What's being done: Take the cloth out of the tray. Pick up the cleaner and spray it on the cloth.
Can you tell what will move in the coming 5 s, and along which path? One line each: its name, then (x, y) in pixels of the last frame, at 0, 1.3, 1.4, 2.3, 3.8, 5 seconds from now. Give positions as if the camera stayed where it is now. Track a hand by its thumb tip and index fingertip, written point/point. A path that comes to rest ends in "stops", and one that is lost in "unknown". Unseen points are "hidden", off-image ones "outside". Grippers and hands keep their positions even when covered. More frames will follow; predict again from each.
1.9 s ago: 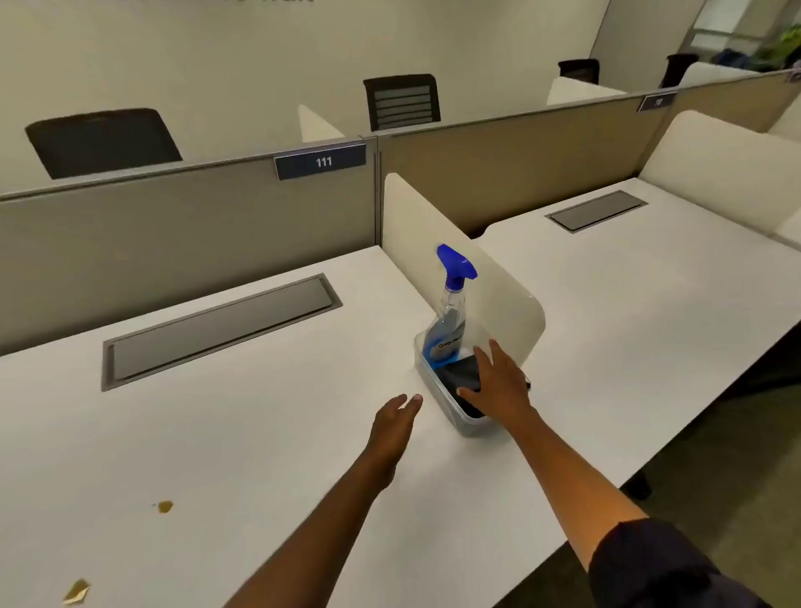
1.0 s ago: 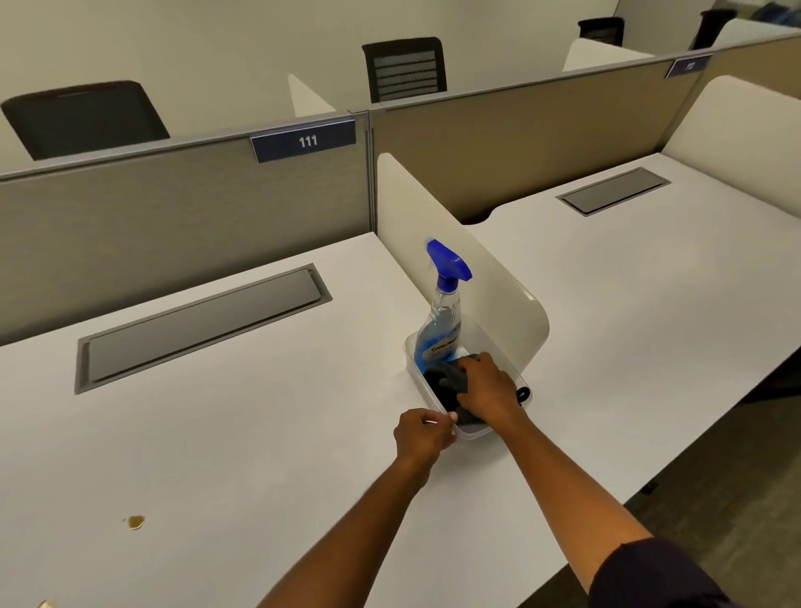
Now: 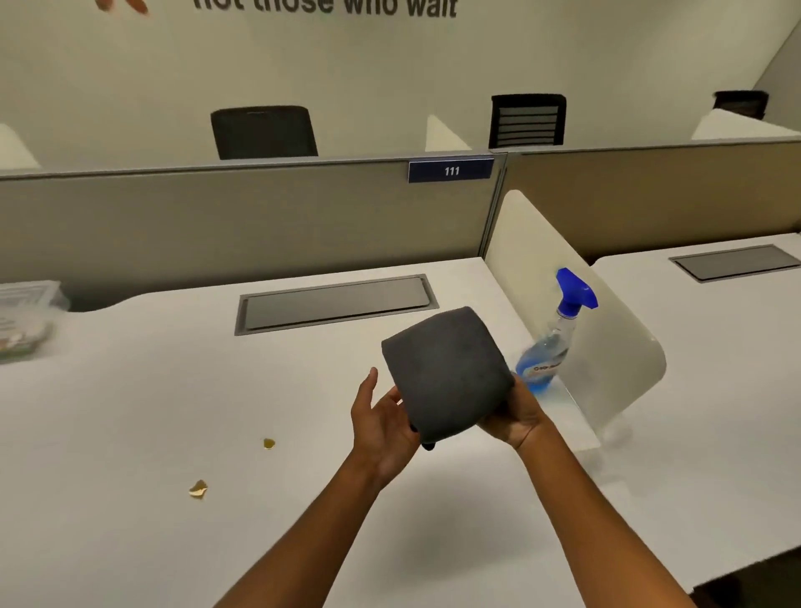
dark grey cloth: (447, 374) (428, 395) (430, 394) (402, 400) (274, 401) (335, 402)
blue cleaner spray bottle: (554, 338) (554, 338) (554, 338) (569, 319) (381, 517) (436, 525)
left hand: (387, 370)/(428, 379) (424, 406)/(431, 394) (427, 406)/(432, 392) (401, 410)/(405, 396) (265, 403)/(276, 391) (331, 404)/(339, 396)
right hand: (487, 374)/(464, 362) (563, 323)/(590, 331) (565, 318)/(601, 319) (566, 277)/(579, 282) (310, 461)/(332, 459) (390, 480)/(412, 457)

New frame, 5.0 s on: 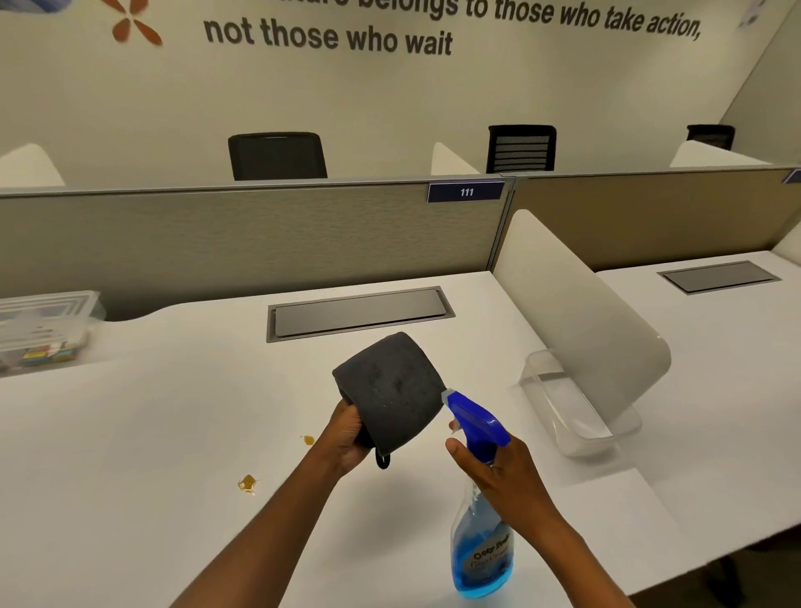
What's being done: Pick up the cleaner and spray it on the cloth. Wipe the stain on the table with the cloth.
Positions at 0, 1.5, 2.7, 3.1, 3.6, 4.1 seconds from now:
dark grey cloth: (389, 390) (441, 412) (471, 431) (462, 448) (451, 441) (282, 439)
blue cleaner spray bottle: (481, 501) (609, 498) stops
left hand: (383, 393)/(392, 385) (439, 422)/(443, 405) (281, 456)/(275, 450) (140, 523)/(120, 506) (119, 552)/(101, 521) (120, 554)/(100, 522)
right hand: (453, 449)/(468, 431) (582, 481)/(650, 510) (466, 426)/(482, 417) (438, 479)/(460, 447) (430, 452)/(452, 425) (264, 455)/(270, 423)

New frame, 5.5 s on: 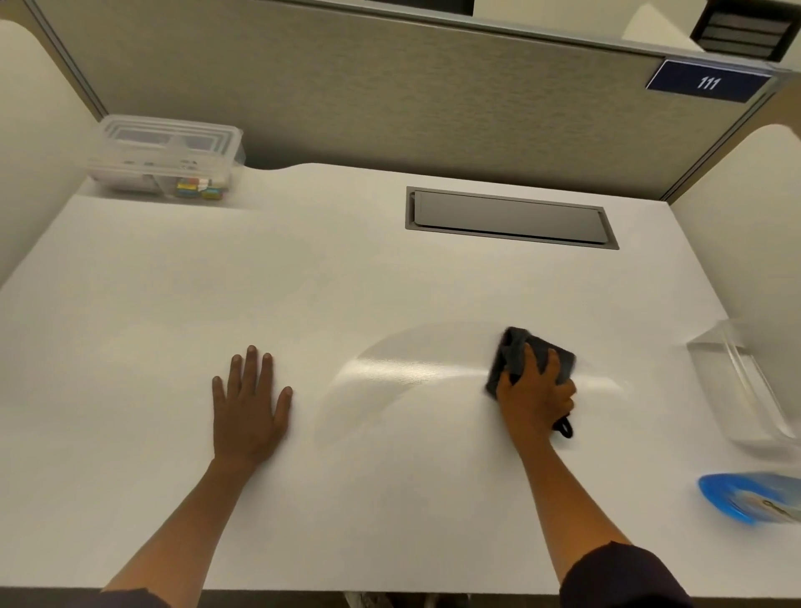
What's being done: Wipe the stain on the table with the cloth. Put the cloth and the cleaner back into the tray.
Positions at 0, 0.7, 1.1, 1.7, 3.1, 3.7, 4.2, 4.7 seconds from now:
dark grey cloth: (532, 367) (363, 423) (532, 382) (531, 323) (575, 383) (717, 350) outside outside
left hand: (286, 391)/(265, 360) (279, 384)/(264, 356) (296, 367)/(279, 339) (292, 364)/(277, 337) (340, 362)/(322, 331) (483, 340)/(462, 312) (631, 366)/(606, 331) (742, 383)/(698, 354)
right hand: (506, 375)/(526, 350) (354, 455)/(348, 416) (515, 398)/(532, 374) (507, 326)/(530, 308) (558, 393)/(579, 369) (735, 353)/(714, 333) outside outside

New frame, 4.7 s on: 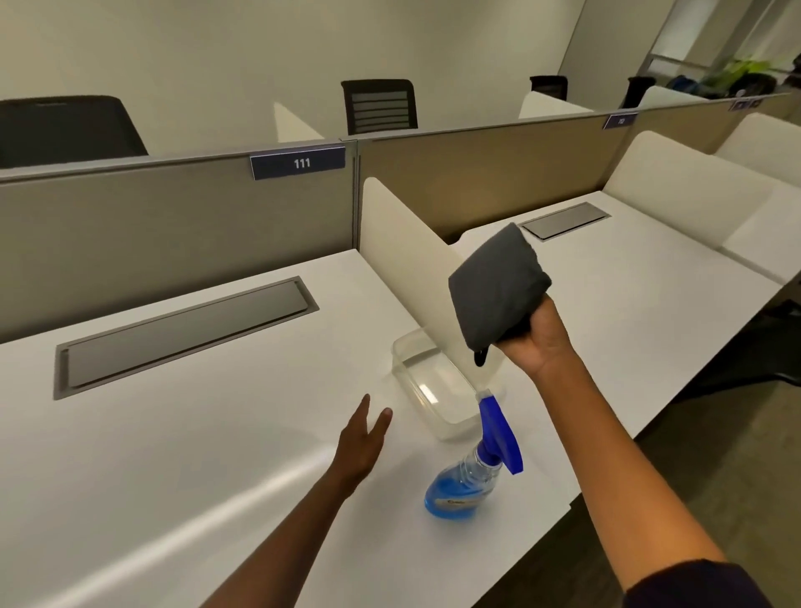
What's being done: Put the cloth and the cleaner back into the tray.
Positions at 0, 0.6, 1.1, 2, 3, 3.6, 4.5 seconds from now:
dark grey cloth: (498, 287) (444, 358) (441, 387) (455, 380) stops
blue cleaner spray bottle: (473, 473) (473, 473) (473, 473) (473, 473) (476, 452) (463, 305) (426, 325)
left hand: (389, 409)/(368, 393) (420, 388)/(398, 382) (426, 388)/(419, 393) (422, 387)/(402, 380) (428, 391)/(410, 381) stops
right hand: (512, 280)/(492, 271) (443, 356)/(445, 343) (439, 396)/(436, 378) (484, 411)/(472, 374) (490, 437)/(479, 404) (476, 290)/(469, 268) (433, 306)/(430, 288)

